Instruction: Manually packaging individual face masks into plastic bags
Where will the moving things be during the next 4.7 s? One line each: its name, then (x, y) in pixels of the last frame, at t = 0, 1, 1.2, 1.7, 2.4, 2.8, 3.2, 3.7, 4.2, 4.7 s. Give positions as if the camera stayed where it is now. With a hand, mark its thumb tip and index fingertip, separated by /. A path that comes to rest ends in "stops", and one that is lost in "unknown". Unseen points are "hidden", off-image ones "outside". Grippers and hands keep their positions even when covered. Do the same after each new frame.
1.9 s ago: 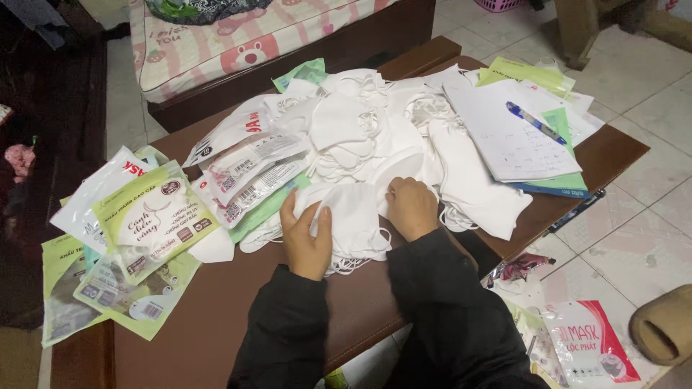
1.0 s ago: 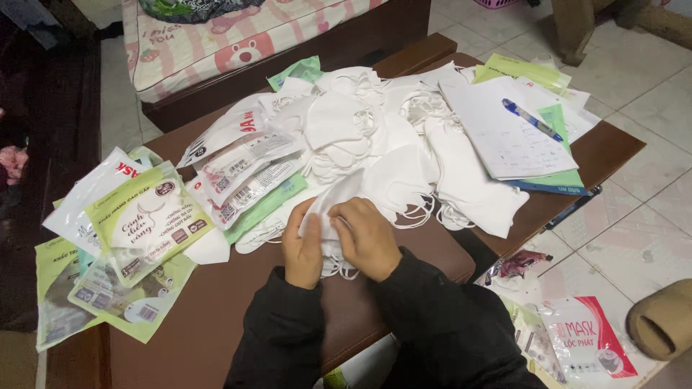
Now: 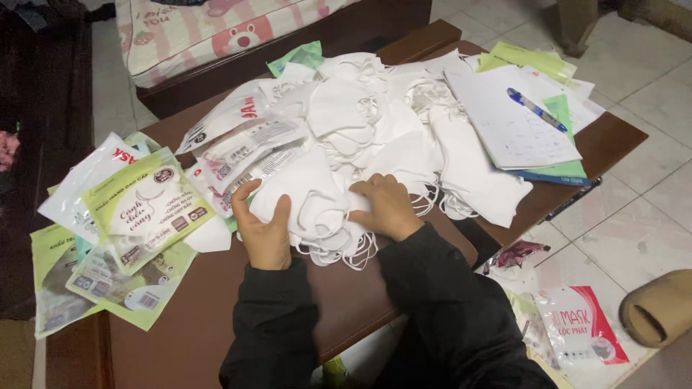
stack of white face masks: (301, 205) (330, 224) (333, 217) (304, 212) (304, 211) (306, 211) (306, 210) (302, 209) (332, 208) (288, 199)
white face mask: (357, 205) (341, 224) (337, 206) hidden hidden hidden hidden hidden hidden hidden
white face mask: hidden hidden hidden hidden hidden hidden (354, 208) (371, 178) (334, 194) hidden
left hand: (282, 198)/(250, 182) (290, 203)/(280, 170) (332, 214)/(336, 204) (284, 204)/(282, 193) (287, 204)/(285, 194) (288, 205)/(287, 194) (289, 206)/(287, 195) (286, 202)/(282, 190) (327, 205)/(317, 194) (271, 198)/(266, 184)
right hand: (352, 216)/(353, 191) (344, 208)/(352, 194) (355, 184)/(360, 163) (335, 212)/(340, 199) (354, 200)/(351, 194) (355, 208)/(352, 200) (355, 212)/(359, 182) (380, 175)/(388, 165) (345, 187)/(351, 174) (336, 222)/(349, 186)

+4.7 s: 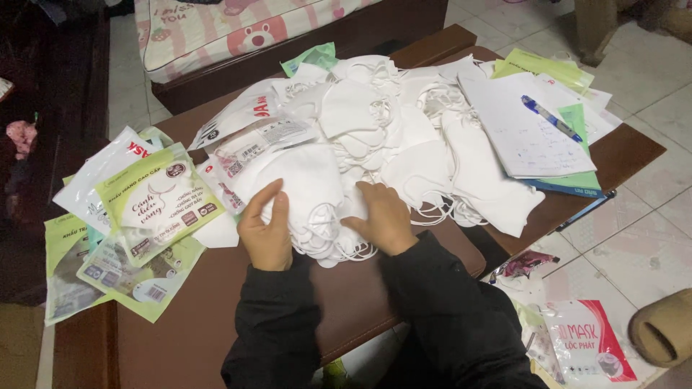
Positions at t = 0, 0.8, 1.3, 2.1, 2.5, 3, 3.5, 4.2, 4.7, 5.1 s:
stack of white face masks: (299, 197) (303, 198) (322, 208) (320, 208) (333, 209) (292, 198) (287, 198) (312, 209) (294, 200) (293, 204)
white face mask: (355, 211) (363, 198) (355, 192) (380, 180) (336, 198) hidden hidden hidden hidden hidden
white face mask: hidden hidden hidden hidden hidden (346, 204) (365, 180) (315, 195) hidden hidden
left hand: (282, 195)/(278, 180) (285, 195)/(283, 184) (301, 194)/(310, 187) (304, 195)/(280, 168) (313, 199)/(284, 168) (268, 193)/(265, 182) (268, 194)/(262, 184) (296, 194)/(287, 188) (269, 195)/(211, 179) (277, 200)/(282, 192)
right hand: (346, 222)/(359, 186) (364, 196)/(368, 186) (363, 185)/(375, 179) (406, 164)/(409, 157) (367, 183)/(365, 168) (339, 220)/(352, 175) (379, 187)/(384, 174) (363, 180)/(370, 165) (342, 221)/(343, 187) (350, 213)/(358, 177)

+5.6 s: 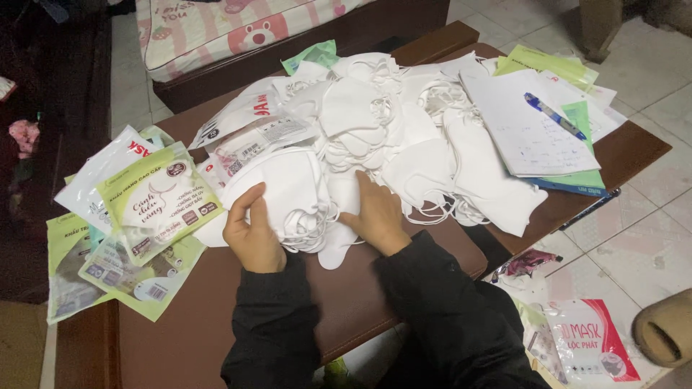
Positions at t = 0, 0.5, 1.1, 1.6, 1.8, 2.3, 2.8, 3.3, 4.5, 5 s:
stack of white face masks: (284, 198) (282, 197) (328, 205) (324, 209) (328, 208) (334, 211) (330, 210) (314, 204) (315, 201) (329, 210)
white face mask: (344, 214) (371, 177) (366, 194) (365, 186) (377, 178) (351, 200) (361, 192) (316, 200) (313, 197) hidden
white face mask: hidden hidden hidden hidden hidden hidden hidden hidden (389, 162) (351, 191)
left hand: (260, 200)/(259, 188) (262, 200)/(260, 186) (301, 180)/(315, 170) (304, 180)/(314, 182) (308, 185)/(310, 183) (311, 183)/(320, 180) (304, 191)/(315, 185) (293, 196)/(247, 178) (284, 198)/(255, 165) (301, 196)/(273, 169)
right hand: (340, 217)/(359, 173) (396, 171)/(403, 160) (387, 173)/(392, 161) (390, 166)/(392, 161) (403, 160)/(405, 155) (377, 172)/(376, 167) (395, 162)/(391, 163) (357, 186)/(366, 167) (409, 158)/(422, 145) (376, 174)/(383, 152)

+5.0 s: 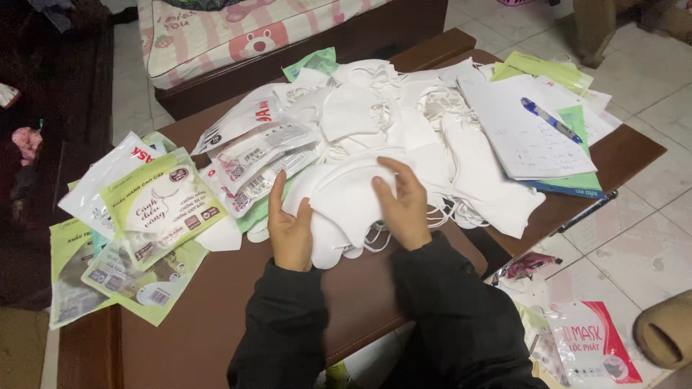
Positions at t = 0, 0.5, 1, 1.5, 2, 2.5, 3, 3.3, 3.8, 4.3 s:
stack of white face masks: (330, 214) (341, 213) (345, 214) (333, 216) (341, 220) (343, 229) (344, 216) (336, 210) (312, 206) (314, 206)
white face mask: (351, 194) (346, 204) (351, 201) (386, 182) (346, 206) (343, 221) (344, 205) hidden hidden hidden
white face mask: hidden hidden hidden hidden hidden hidden hidden hidden (383, 183) (398, 168)
left hand: (303, 200)/(275, 173) (308, 195)/(312, 186) (313, 195)/(322, 187) (308, 198)/(288, 178) (293, 191)/(314, 181) (319, 203)/(316, 189) (345, 211)/(325, 179) (315, 203)/(287, 170) (288, 203)/(286, 188) (293, 200)/(291, 187)
right hand: (377, 178)/(383, 157) (373, 182)/(375, 176) (381, 175)/(381, 172) (408, 165)/(417, 154) (373, 182)/(378, 179) (350, 200)/(367, 165) (358, 191)/(366, 182) (366, 175)/(366, 166) (394, 174)/(406, 152) (435, 148)/(435, 141)

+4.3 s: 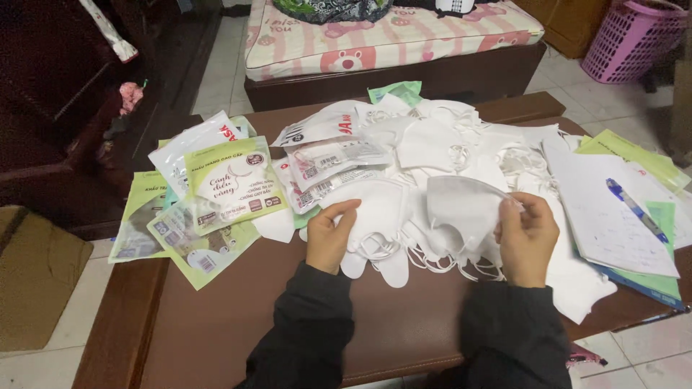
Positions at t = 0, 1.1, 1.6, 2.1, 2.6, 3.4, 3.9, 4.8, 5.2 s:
stack of white face masks: (373, 224) (383, 225) (392, 235) (393, 231) (390, 235) (381, 228) (384, 229) (387, 230) (382, 235)
white face mask: (463, 211) (465, 209) (413, 227) (397, 223) hidden hidden hidden hidden hidden
white face mask: hidden hidden hidden (445, 225) (426, 220) (384, 219) hidden hidden hidden
white face mask: hidden hidden hidden hidden hidden (436, 231) (455, 209) (391, 221) hidden
left hand: (356, 212)/(357, 199) (361, 216)/(366, 203) (378, 220)/(380, 212) (365, 218)/(371, 205) (378, 215)/(376, 206) (348, 207)/(347, 199) (352, 207)/(351, 200) (356, 210)/(352, 204) (362, 210)/(360, 205)
right hand: (507, 203)/(510, 195) (497, 202)/(504, 196) (448, 214)/(454, 209) (460, 208)/(463, 205) (477, 208)/(477, 202) (444, 215)/(446, 207) (498, 203)/(499, 198) (451, 221)/(456, 216) (461, 214)/(466, 205)

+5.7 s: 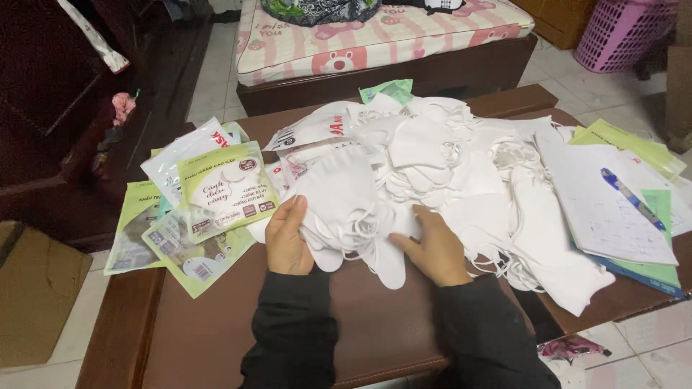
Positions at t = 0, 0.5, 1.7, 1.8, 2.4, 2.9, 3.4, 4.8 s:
stack of white face masks: (338, 205) (358, 212) (395, 226) (391, 225) (395, 232) (396, 236) (393, 232) (388, 234)
white face mask: (395, 238) (464, 199) (399, 222) (396, 221) hidden hidden hidden hidden
white face mask: hidden hidden (460, 222) (456, 221) (418, 231) (411, 234) (400, 230) hidden
left hand: (301, 198)/(300, 197) (322, 204)/(320, 201) (367, 215)/(362, 210) (362, 212)/(356, 208) (381, 226)/(385, 210) (387, 222)/(387, 216) (370, 220)/(356, 195) (370, 216)/(368, 212)
right hand: (391, 235)/(415, 209) (496, 198)/(496, 197) (470, 224)/(502, 201) (469, 221)/(500, 198) (444, 211)/(451, 197) (434, 214)/(443, 200) (475, 221)/(510, 198) (558, 258)/(569, 244)

